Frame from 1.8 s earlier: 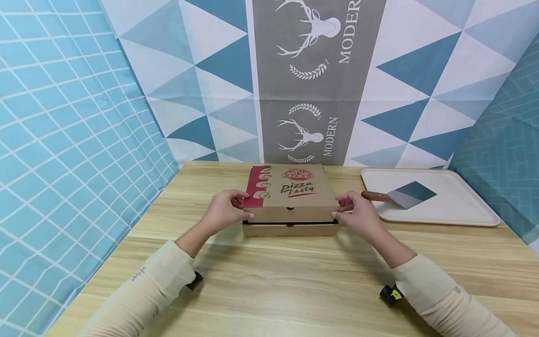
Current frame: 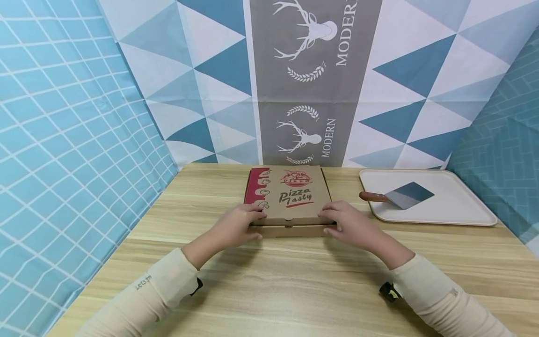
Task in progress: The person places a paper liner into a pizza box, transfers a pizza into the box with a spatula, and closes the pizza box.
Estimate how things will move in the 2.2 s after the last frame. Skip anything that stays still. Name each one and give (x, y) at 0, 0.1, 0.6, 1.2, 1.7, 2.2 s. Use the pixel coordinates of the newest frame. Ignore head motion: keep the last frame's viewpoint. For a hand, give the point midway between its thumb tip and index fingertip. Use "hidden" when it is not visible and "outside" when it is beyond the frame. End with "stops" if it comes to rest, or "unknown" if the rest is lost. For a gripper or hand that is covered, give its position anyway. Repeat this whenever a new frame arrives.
left hand: (259, 228) (259, 229) (258, 232) (249, 226) (254, 216) unknown
right hand: (317, 224) (318, 225) (319, 228) (324, 229) (328, 225) unknown

